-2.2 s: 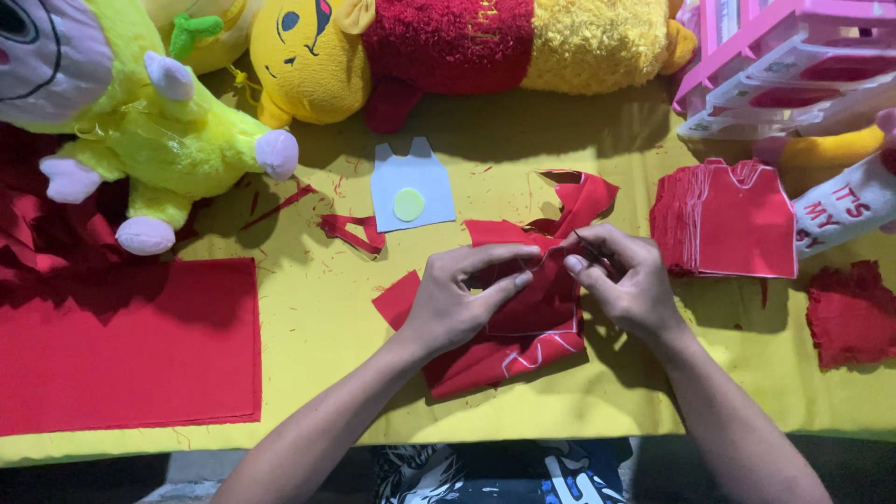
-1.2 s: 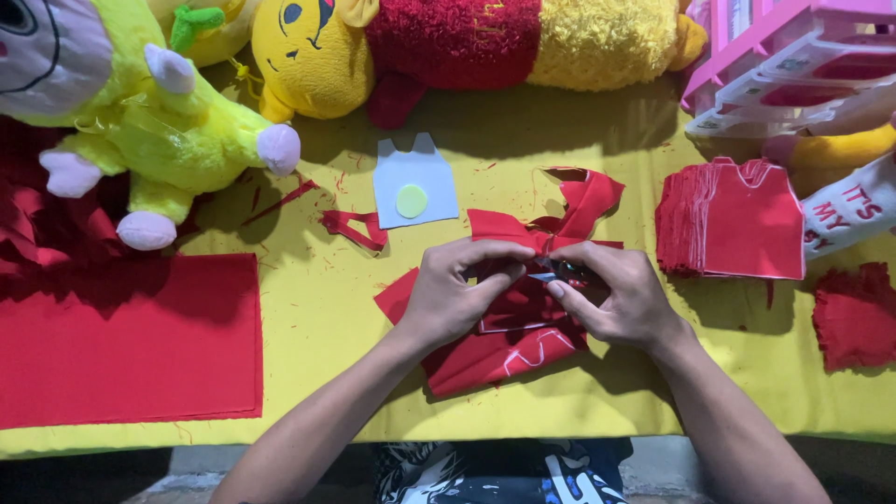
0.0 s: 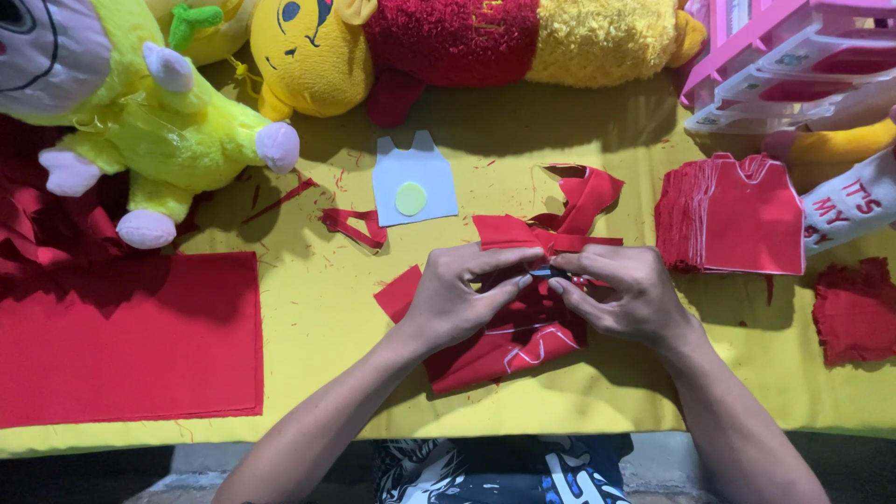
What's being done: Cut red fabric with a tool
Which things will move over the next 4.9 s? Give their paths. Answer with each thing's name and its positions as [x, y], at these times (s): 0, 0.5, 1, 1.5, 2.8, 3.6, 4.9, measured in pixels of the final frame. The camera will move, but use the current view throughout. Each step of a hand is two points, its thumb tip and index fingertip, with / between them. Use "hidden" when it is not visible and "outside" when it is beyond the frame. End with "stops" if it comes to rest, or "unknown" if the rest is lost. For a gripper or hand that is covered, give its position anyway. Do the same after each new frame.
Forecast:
left hand: [528, 279]/[543, 250] [531, 279]/[544, 251] [532, 277]/[548, 253] [533, 276]/[545, 250] [532, 269]/[532, 241] [540, 274]/[539, 237] [547, 275]/[544, 235]

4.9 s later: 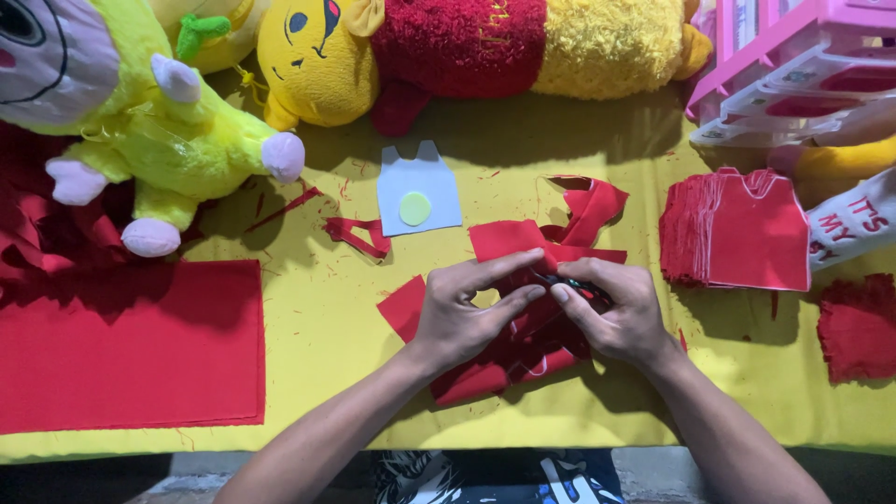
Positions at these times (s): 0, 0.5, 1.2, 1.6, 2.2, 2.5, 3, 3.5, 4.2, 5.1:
left hand: [548, 287]/[546, 248] [552, 291]/[547, 250] [554, 291]/[549, 252] [555, 295]/[550, 256] [557, 298]/[554, 254] [556, 296]/[553, 251] [553, 296]/[551, 249] [553, 297]/[551, 251] [528, 269]/[524, 234] [540, 283]/[542, 257]

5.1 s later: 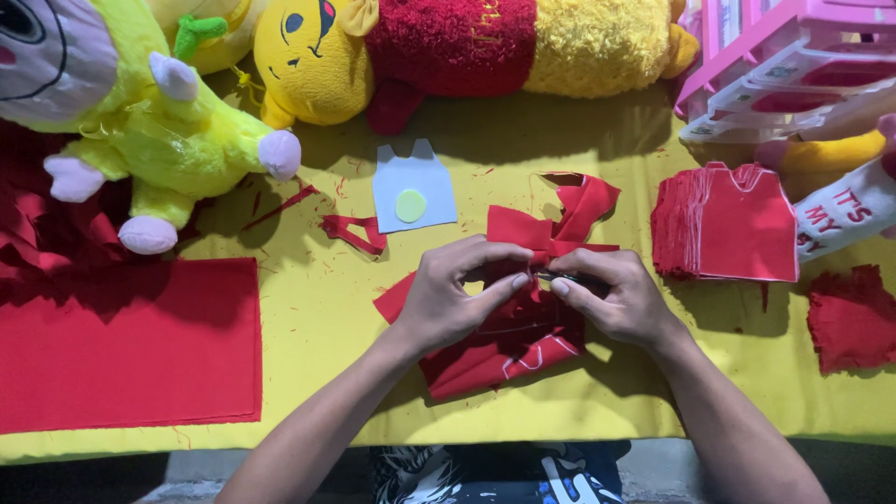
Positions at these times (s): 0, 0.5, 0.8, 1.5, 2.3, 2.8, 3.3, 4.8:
left hand: [531, 276]/[534, 250] [534, 287]/[541, 254] [535, 287]/[544, 257] [535, 290]/[545, 260] [534, 289]/[543, 256] [534, 285]/[536, 245] [534, 283]/[535, 244] [538, 303]/[551, 267]
right hand: [553, 277]/[542, 273] [552, 281]/[557, 288] [551, 280]/[558, 289] [543, 279]/[549, 286] [550, 281]/[553, 289] [548, 279]/[545, 284] stops

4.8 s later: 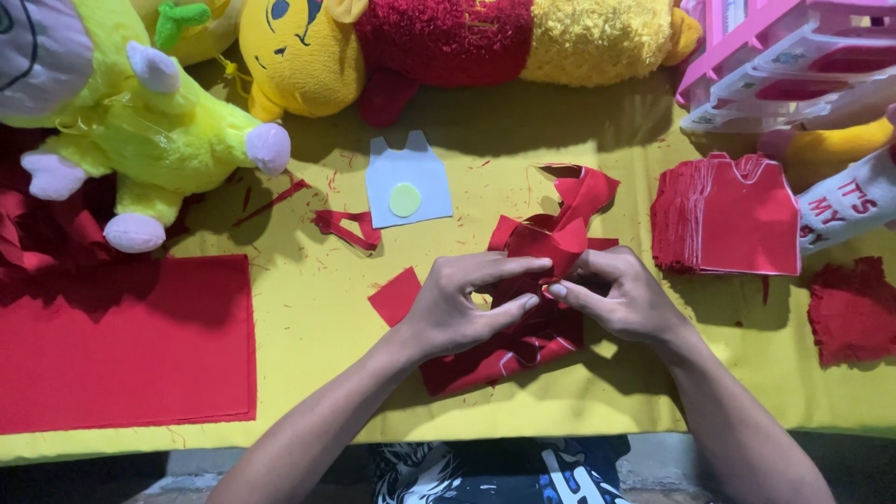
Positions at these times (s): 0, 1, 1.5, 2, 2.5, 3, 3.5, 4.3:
red fabric with white traced outlines: [525, 322] [525, 325] [517, 310] [517, 305] [542, 311] [528, 306] [510, 322] [507, 325]
small black thread snips: [581, 283] [582, 283] [581, 268] [583, 263] [603, 266] [596, 263] [604, 268] [573, 289]
left hand: [538, 297]/[552, 261] [540, 301]/[556, 262] [532, 279]/[528, 216] [517, 261]/[507, 231] [538, 322]/[535, 289] [545, 318]/[551, 256] [522, 297]/[527, 284] [521, 296]/[534, 281]
right hand: [547, 284]/[545, 280] [546, 288]/[535, 275] [571, 275]/[556, 268] [577, 267]/[559, 254] [571, 285]/[549, 243] [560, 283]/[560, 281] [598, 290]/[560, 252] [557, 296]/[544, 285]

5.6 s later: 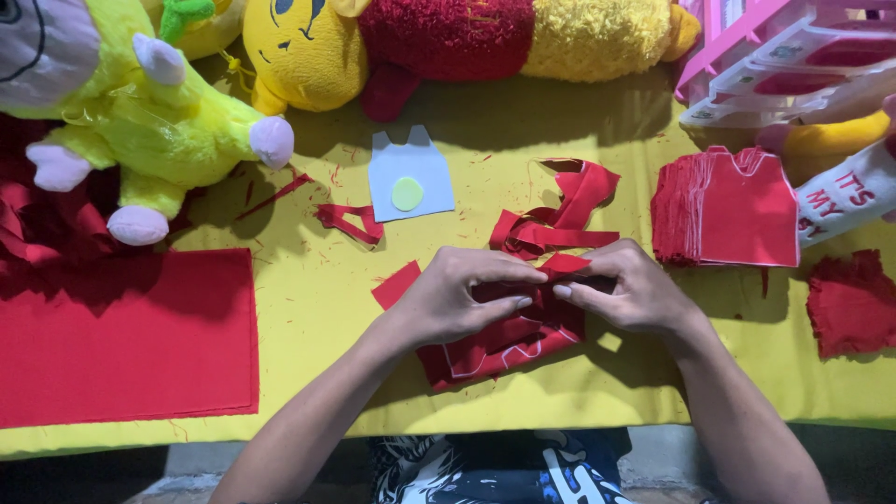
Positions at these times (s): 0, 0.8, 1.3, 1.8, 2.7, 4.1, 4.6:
right hand: [551, 289]/[565, 300] [551, 296]/[568, 309] [546, 296]/[557, 307] [550, 299]/[543, 301] [541, 300]/[533, 303] [538, 298]/[530, 300] [538, 296]/[529, 296]

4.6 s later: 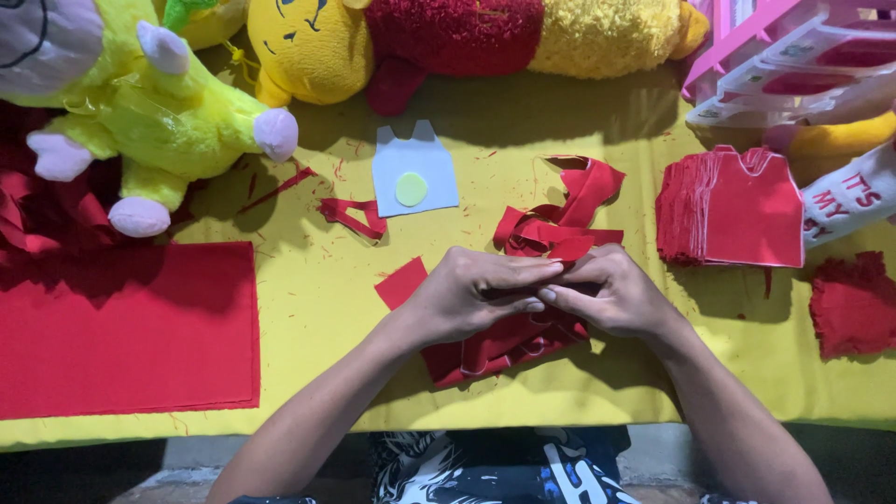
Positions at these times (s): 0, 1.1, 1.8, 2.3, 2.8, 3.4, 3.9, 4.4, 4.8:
left hand: [543, 307]/[561, 271] [534, 284]/[551, 271] [529, 284]/[548, 277] [530, 289]/[549, 275] [530, 299]/[550, 280] stops
right hand: [542, 294]/[533, 295] [552, 281]/[543, 292] [551, 284]/[540, 293] [550, 284]/[541, 293] [548, 289]/[563, 308] [549, 286]/[549, 300] stops

